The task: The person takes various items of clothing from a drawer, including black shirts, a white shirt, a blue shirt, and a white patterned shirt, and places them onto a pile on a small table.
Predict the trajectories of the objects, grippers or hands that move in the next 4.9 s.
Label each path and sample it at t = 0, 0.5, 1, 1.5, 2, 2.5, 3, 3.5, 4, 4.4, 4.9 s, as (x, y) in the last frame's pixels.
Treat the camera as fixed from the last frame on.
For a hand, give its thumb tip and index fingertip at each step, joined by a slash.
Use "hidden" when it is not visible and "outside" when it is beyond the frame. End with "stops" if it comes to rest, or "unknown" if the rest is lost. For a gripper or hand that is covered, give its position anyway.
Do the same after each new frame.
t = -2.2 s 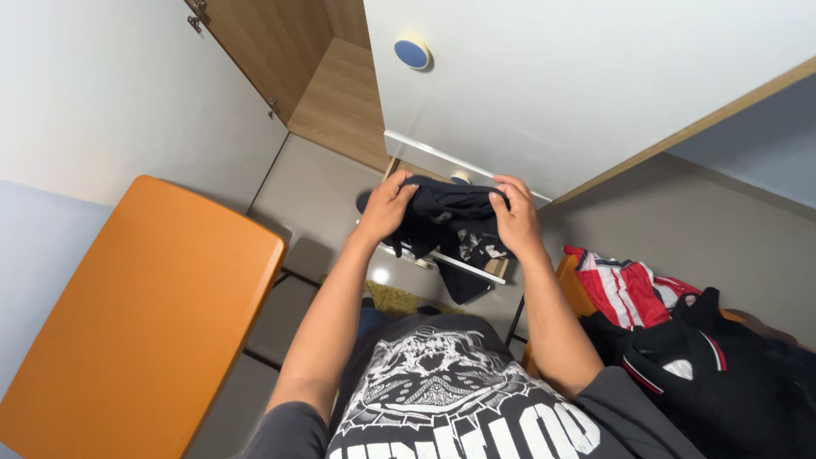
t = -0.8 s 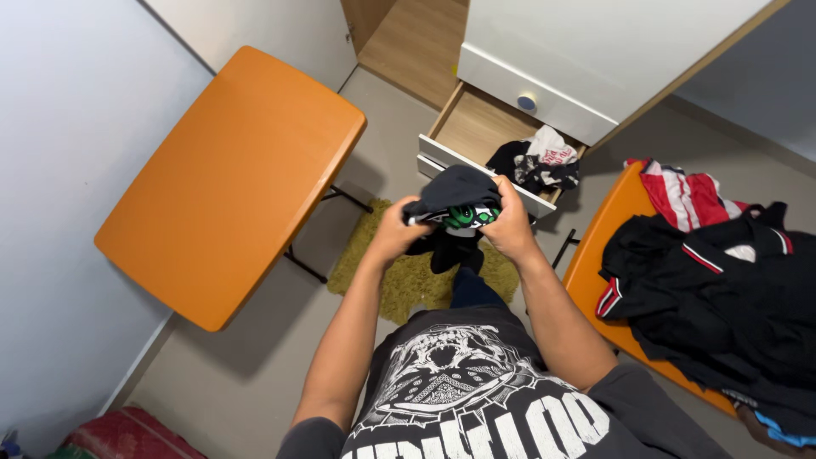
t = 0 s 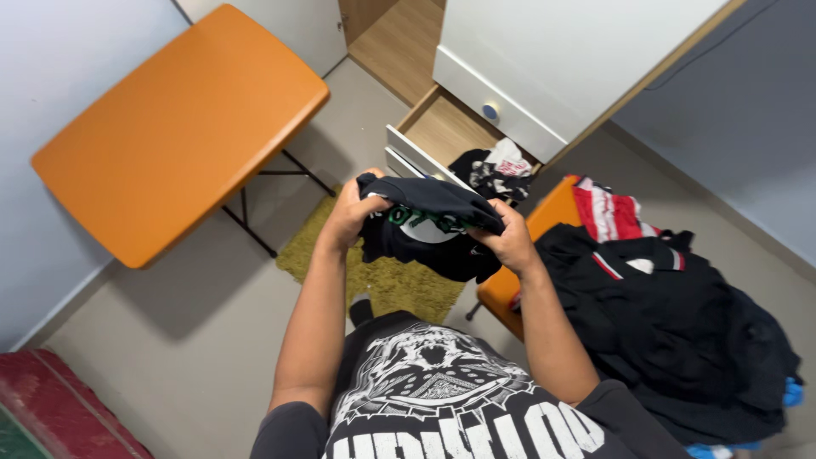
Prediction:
black T-shirt with green and white logo: (430, 223) (447, 273) (491, 306) (540, 359) (659, 358) (625, 333) (633, 343) (625, 336) stops
left hand: (386, 203)/(384, 194) (434, 247)/(438, 239) (442, 289)/(442, 278) (475, 356)/(465, 331) (572, 338)/(556, 327) (601, 332)/(591, 312) (579, 346)/(572, 344) (583, 339)/(571, 328) (501, 288)/(500, 278) (427, 247)/(428, 236) (413, 203)/(416, 191)
right hand: (467, 233)/(472, 220) (464, 287)/(460, 272) (554, 289)/(552, 288) (620, 351)/(621, 347) (751, 369)/(752, 354) (641, 349)/(673, 332) (693, 355)/(698, 353) (689, 358)/(699, 347) (568, 312)/(573, 301) (496, 263)/(500, 250) (471, 217)/(477, 207)

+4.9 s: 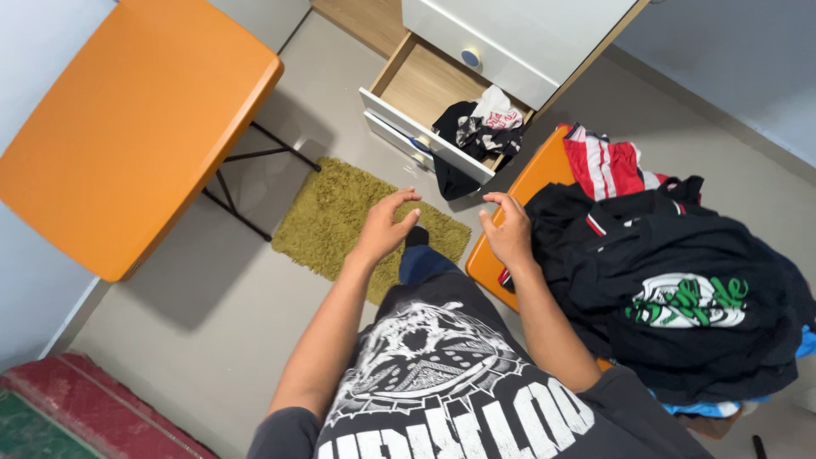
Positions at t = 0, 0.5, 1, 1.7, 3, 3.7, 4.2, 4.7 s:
black shirt with white splatter pattern: (486, 138) (486, 138) (486, 138) (479, 138) (472, 94) (475, 111) (432, 99) (387, 142)
left hand: (416, 214)/(417, 198) (404, 151)/(407, 138) (409, 73)/(409, 82) (429, 74)/(424, 87) (449, 106)/(444, 83) (458, 98)/(465, 93) (423, 71)/(427, 65) (334, 94)/(339, 86)
right hand: (483, 213)/(488, 200) (465, 154)/(471, 142) (468, 131)/(475, 127) (470, 142)/(488, 126) (503, 56)/(501, 54) (517, 61)/(506, 57) (453, 125)/(461, 104) (439, 141)/(432, 125)

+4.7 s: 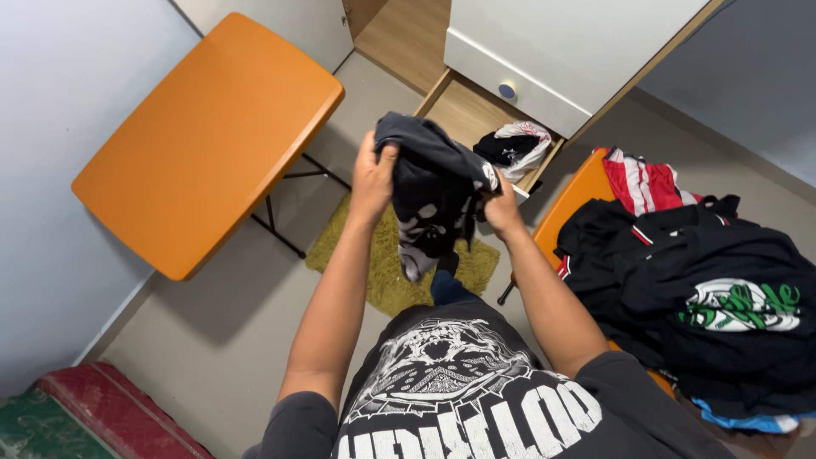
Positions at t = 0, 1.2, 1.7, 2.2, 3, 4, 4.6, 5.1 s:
black shirt with white splatter pattern: (433, 189) (685, 292) (711, 327) (709, 325) (722, 315) (710, 328) stops
left hand: (396, 141)/(398, 133) (641, 223)/(657, 225) (640, 238)/(637, 244) (658, 298)/(659, 263) (665, 319)/(663, 274) (657, 295)/(655, 272) (524, 244)/(522, 225) (457, 205)/(457, 190)
right hand: (480, 188)/(474, 173) (779, 293)/(777, 279) (814, 324)/outside (780, 324)/(796, 319) (743, 320)/(773, 303) (729, 317)/(754, 299) (593, 266)/(608, 244) (511, 227)/(520, 207)

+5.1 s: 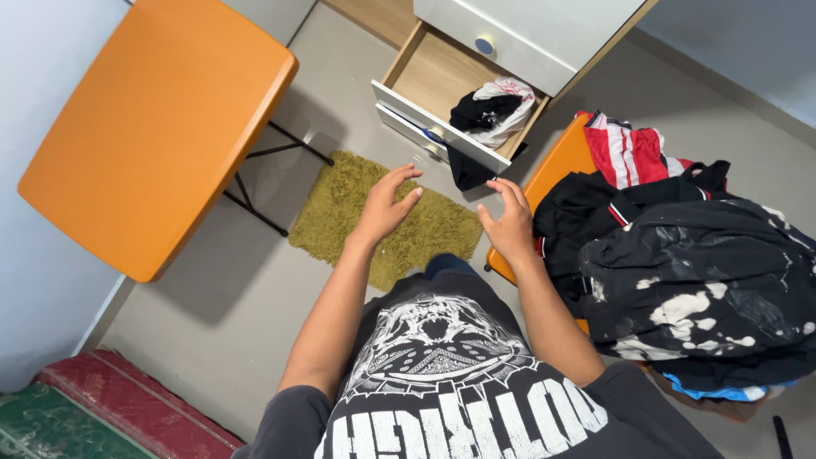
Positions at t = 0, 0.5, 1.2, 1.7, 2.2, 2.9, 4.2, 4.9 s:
black T-shirt with white TERBAIK lettering: (482, 111) (482, 111) (482, 111) (482, 111) (463, 113) (471, 89) (431, 48) (366, 27)
left hand: (419, 191)/(419, 173) (396, 140)/(398, 123) (418, 91)/(421, 80) (433, 74)/(437, 67) (434, 81)/(438, 75) (435, 80)/(439, 73) outside outside
right hand: (482, 207)/(490, 184) (465, 156)/(476, 134) (473, 121)/(484, 111) (471, 110)/(480, 107) (470, 113)/(494, 118) (479, 91)/(484, 91) (481, 28)/(481, 22) (402, 59)/(398, 57)

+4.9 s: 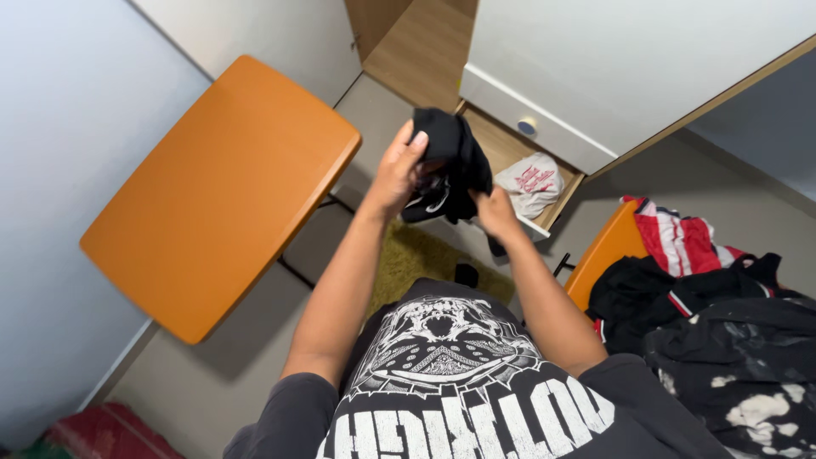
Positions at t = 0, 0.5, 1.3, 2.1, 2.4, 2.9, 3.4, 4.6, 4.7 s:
black T-shirt with white TERBAIK lettering: (449, 166) (443, 211) (480, 267) (597, 313) (634, 345) (633, 416) (705, 455) (765, 391) (788, 402)
left hand: (418, 134)/(431, 123) (422, 244)/(417, 215) (461, 250)/(485, 246) (497, 303)/(515, 291) (522, 348)/(554, 339) (578, 448)/(611, 407) (700, 445)/(717, 425) (718, 403)/(697, 367) (727, 403)/(705, 363)
right hand: (472, 188)/(466, 184) (449, 184)/(435, 187) (517, 285)/(515, 252) (739, 327)/(743, 316) (784, 366)/(796, 369) (748, 425)/(761, 419) outside/(761, 430) outside outside

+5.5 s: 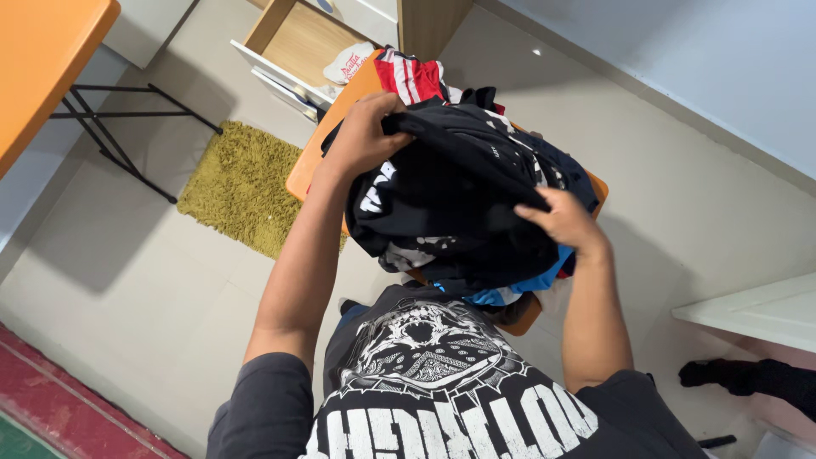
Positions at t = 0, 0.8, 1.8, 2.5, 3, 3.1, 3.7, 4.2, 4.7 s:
black T-shirt with white TERBAIK lettering: (453, 191) (467, 184) (435, 172) stops
left hand: (410, 137)/(402, 120) (426, 210)/(419, 177) (364, 170)/(359, 145) (202, 146)/(197, 129) (191, 113)/(191, 96) (191, 103)/(191, 85) (189, 39)/(192, 25) (226, 12)/(233, 1) (265, 14)/(273, 10)
right hand: (518, 215)/(518, 198) (516, 198)/(541, 169) (417, 185)/(430, 151) (267, 151)/(272, 121) (252, 120)/(262, 95) (251, 109)/(262, 85) (252, 60)/(266, 41) (287, 53)/(306, 45) (335, 79)/(351, 82)

